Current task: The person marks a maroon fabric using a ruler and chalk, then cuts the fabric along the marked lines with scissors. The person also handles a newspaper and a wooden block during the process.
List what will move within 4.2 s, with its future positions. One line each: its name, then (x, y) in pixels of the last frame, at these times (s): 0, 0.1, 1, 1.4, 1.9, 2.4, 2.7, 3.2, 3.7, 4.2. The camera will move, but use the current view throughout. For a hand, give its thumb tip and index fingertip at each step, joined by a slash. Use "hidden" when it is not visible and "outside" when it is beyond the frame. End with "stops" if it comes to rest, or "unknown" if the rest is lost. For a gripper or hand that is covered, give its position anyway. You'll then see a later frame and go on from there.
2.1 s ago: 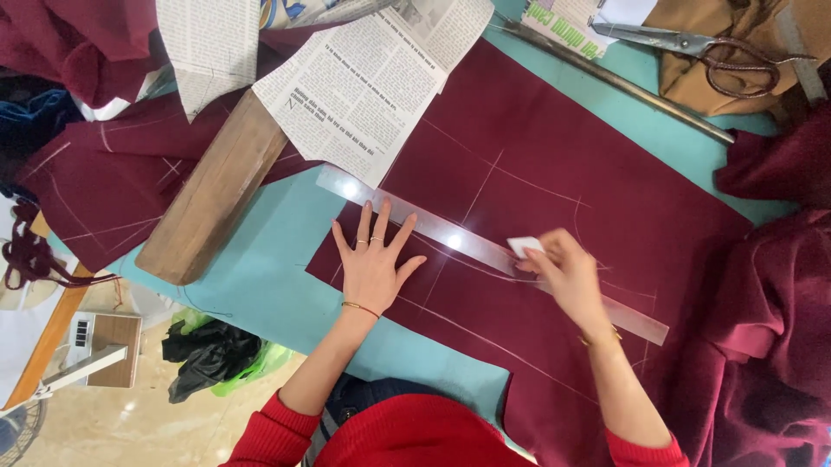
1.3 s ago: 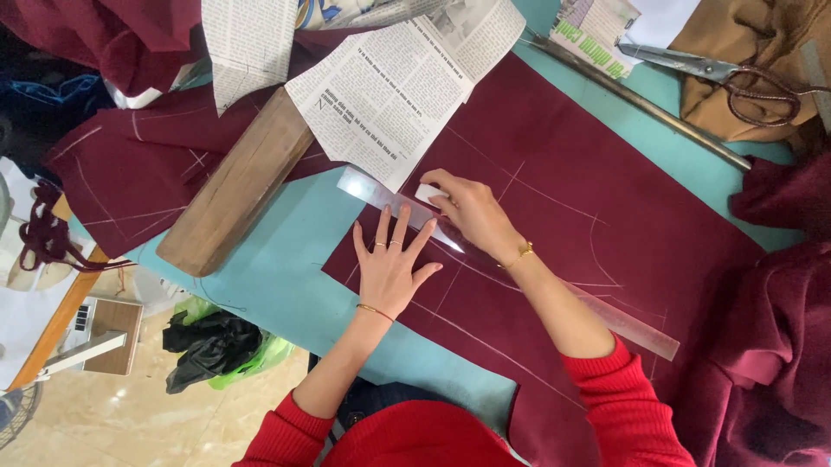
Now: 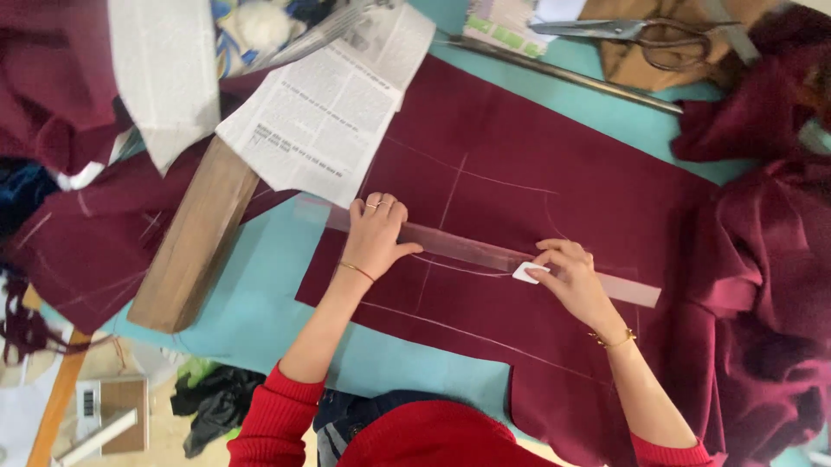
clear plastic ruler: (478, 253) (480, 256) (506, 338) (495, 321) (480, 262) (497, 272) (505, 276) (506, 267) (499, 261) (504, 261)
white tailor's chalk: (528, 272) (532, 280) (521, 383) (512, 372) (480, 333) (490, 353) (494, 361) (522, 317) (584, 224) (565, 204)
wide newspaper pattern piece: (318, 117) (318, 117) (341, 104) (325, 29) outside (294, 4) stops
left hand: (417, 252)/(402, 224) (419, 252)/(407, 231) (309, 102)/(246, 65) (280, 15)/(268, 10) (361, 91)/(352, 68) (379, 151)/(388, 112) (355, 129)/(352, 89) (479, 269)/(491, 239) (545, 254)/(548, 223) (547, 249)/(551, 213)
right hand: (529, 273)/(533, 271) (529, 283)/(534, 281) (527, 383)/(521, 388) (519, 371)/(512, 374) (488, 332)/(480, 334) (497, 350)/(488, 356) (502, 358)/(496, 365) (523, 316)/(524, 318) (583, 228)/(590, 204) (565, 204)/(564, 192)

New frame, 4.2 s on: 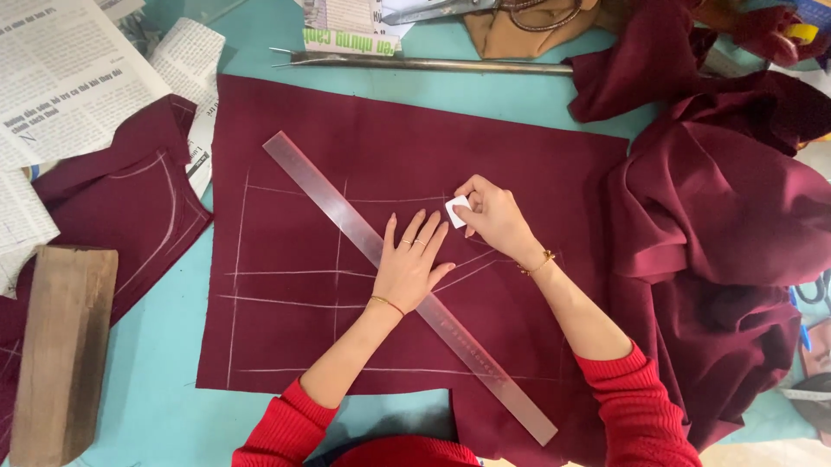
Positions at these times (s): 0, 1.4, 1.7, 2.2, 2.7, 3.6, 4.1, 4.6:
clear plastic ruler: (410, 287) (407, 284) (407, 284) (407, 283) (405, 284) (407, 282) (405, 310) (368, 328)
white tailor's chalk: (458, 211) (468, 222) (457, 215) (469, 230) (491, 242) (514, 346) (508, 409) (513, 413)
left hand: (455, 262)/(448, 223) (454, 263)/(452, 230) (453, 262)/(449, 229) (452, 261)/(448, 228) (452, 261)/(447, 229) (462, 334)/(466, 301) (461, 369)/(451, 328) (366, 374)/(346, 376)
right hand: (458, 212)/(454, 199) (470, 222)/(464, 212) (459, 217)/(454, 205) (469, 234)/(462, 223) (494, 239)/(490, 243) (514, 348)/(511, 344) (507, 404)/(509, 403) (512, 407)/(513, 408)

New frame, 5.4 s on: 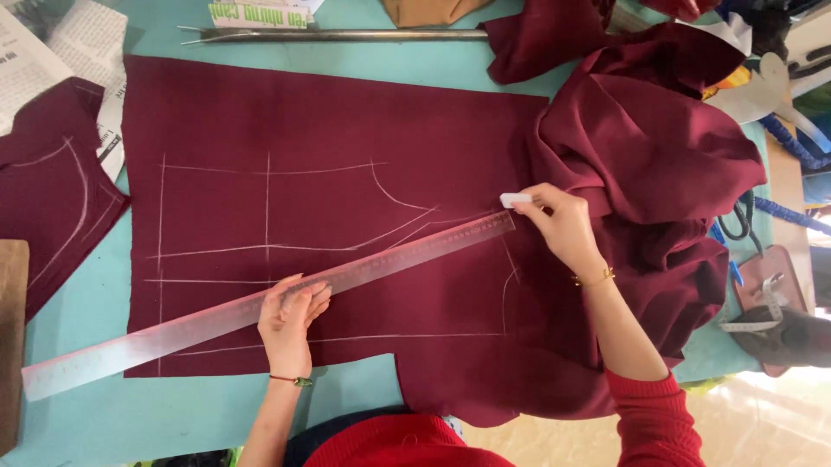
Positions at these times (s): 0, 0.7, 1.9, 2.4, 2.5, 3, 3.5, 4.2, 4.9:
clear plastic ruler: (279, 302) (255, 300) (250, 249) (264, 247) (260, 265) (284, 325) (276, 276) (227, 258) (317, 149)
white tailor's chalk: (515, 200) (489, 213) (434, 221) (357, 250) (351, 292) (365, 408) (354, 346) (333, 328) (400, 160)
left hand: (307, 291)/(300, 277) (312, 280)/(304, 266) (305, 244)/(298, 231) (296, 246)/(295, 233) (295, 265)/(296, 249) (277, 324)/(291, 316) (198, 392)/(187, 368) (130, 347)/(126, 351) (140, 346)/(124, 320)
right hand: (514, 203)/(516, 196) (491, 211)/(503, 214) (433, 220)/(444, 227) (351, 254)/(358, 249) (348, 295)/(360, 290) (363, 409)/(372, 410) (352, 353)/(353, 347) (327, 333)/(328, 342) (390, 162)/(400, 168)

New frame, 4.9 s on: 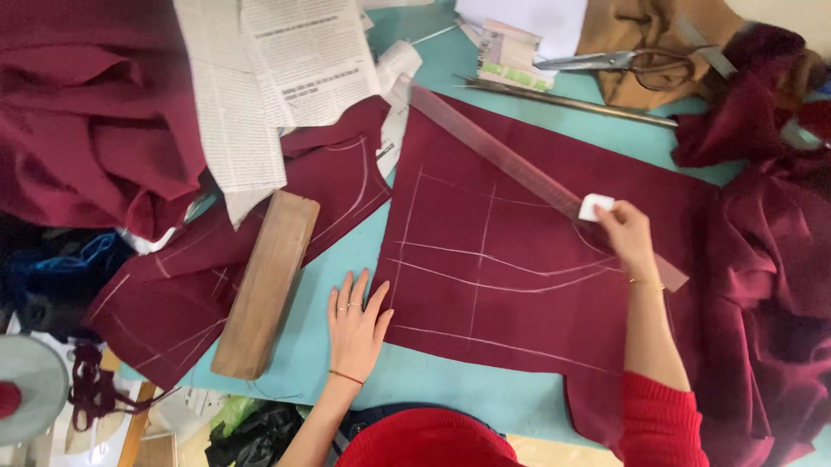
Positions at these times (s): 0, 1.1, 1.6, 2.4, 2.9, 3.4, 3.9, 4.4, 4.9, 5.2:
white tailor's chalk: (596, 208) (33, 380) (15, 377) stops
large tailor's scissors: (623, 62) (623, 62) (623, 62) (623, 62) (623, 62) (625, 66) (674, 116) (720, 320) outside outside
left hand: (388, 308)/(387, 284) (27, 390)/(3, 387) (9, 378)/(22, 376) (522, 343)/(531, 305) (496, 335)/(488, 297) (396, 325)/(363, 311) (392, 318)/(361, 310) (367, 318)/(347, 302) (365, 314)/(363, 298) (350, 312)/(360, 309)
right hand: (595, 208)/(599, 215) (395, 383)/(386, 369) (421, 406)/(412, 397) (578, 371)/(571, 358) (684, 212)/(685, 198) (658, 87)/(670, 50) (707, 139)/(708, 133) (670, 367)/(657, 331) outside outside

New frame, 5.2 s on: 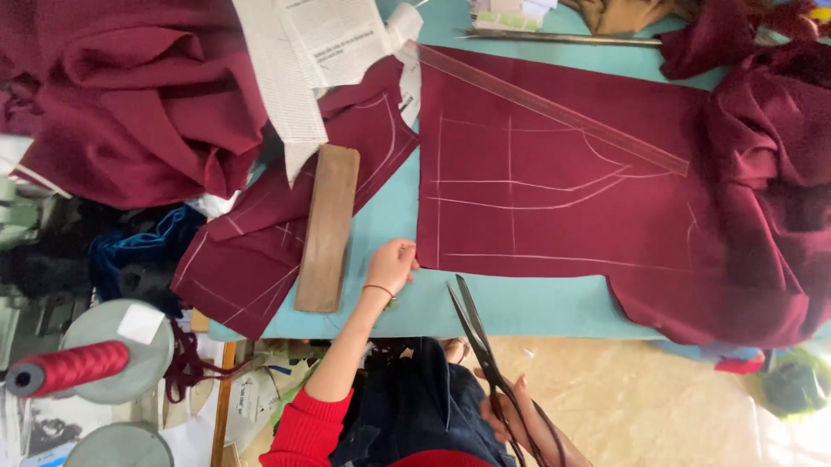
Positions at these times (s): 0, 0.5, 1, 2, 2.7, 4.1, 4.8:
large tailor's scissors: (493, 374) (437, 326) (423, 322) (422, 319) (424, 297) (425, 252) (424, 236)
left hand: (409, 246)/(415, 246) (419, 246)/(416, 259) (413, 254)/(416, 261) (411, 255)/(414, 262) (411, 256)/(413, 264) (409, 265)/(411, 268) (399, 268)/(402, 272)
right hand: (518, 382)/(470, 366) (450, 321)/(416, 325) (421, 322)/(398, 322) (423, 323)/(404, 340) (425, 301)/(410, 327) (424, 249)/(411, 281) (425, 225)/(413, 258)

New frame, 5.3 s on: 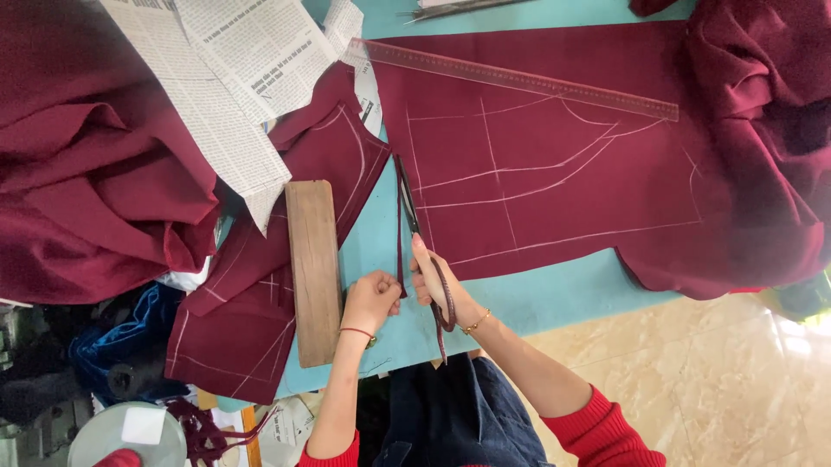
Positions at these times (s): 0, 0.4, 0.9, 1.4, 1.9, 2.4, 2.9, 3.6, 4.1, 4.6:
large tailor's scissors: (418, 244) (413, 220) (410, 203) (409, 198) (407, 192) (407, 191) (525, 290) (598, 319) (591, 300) (574, 268)
left hand: (397, 290)/(400, 295) (398, 290)/(400, 297) (398, 293)/(398, 301) (398, 298)/(396, 305) (397, 300)/(395, 307) (397, 298)/(396, 305) (402, 283)/(392, 284) (503, 294)/(503, 262) (510, 277)/(535, 261) (528, 244)/(542, 240)
right hand: (415, 233)/(412, 266) (412, 208)/(405, 244) (405, 191)/(400, 228) (403, 184)/(400, 220) (403, 176)/(397, 214) (401, 178)/(401, 212) (532, 293)/(505, 318) (614, 315)/(574, 321) (599, 294)/(565, 299) (582, 263)/(549, 266)

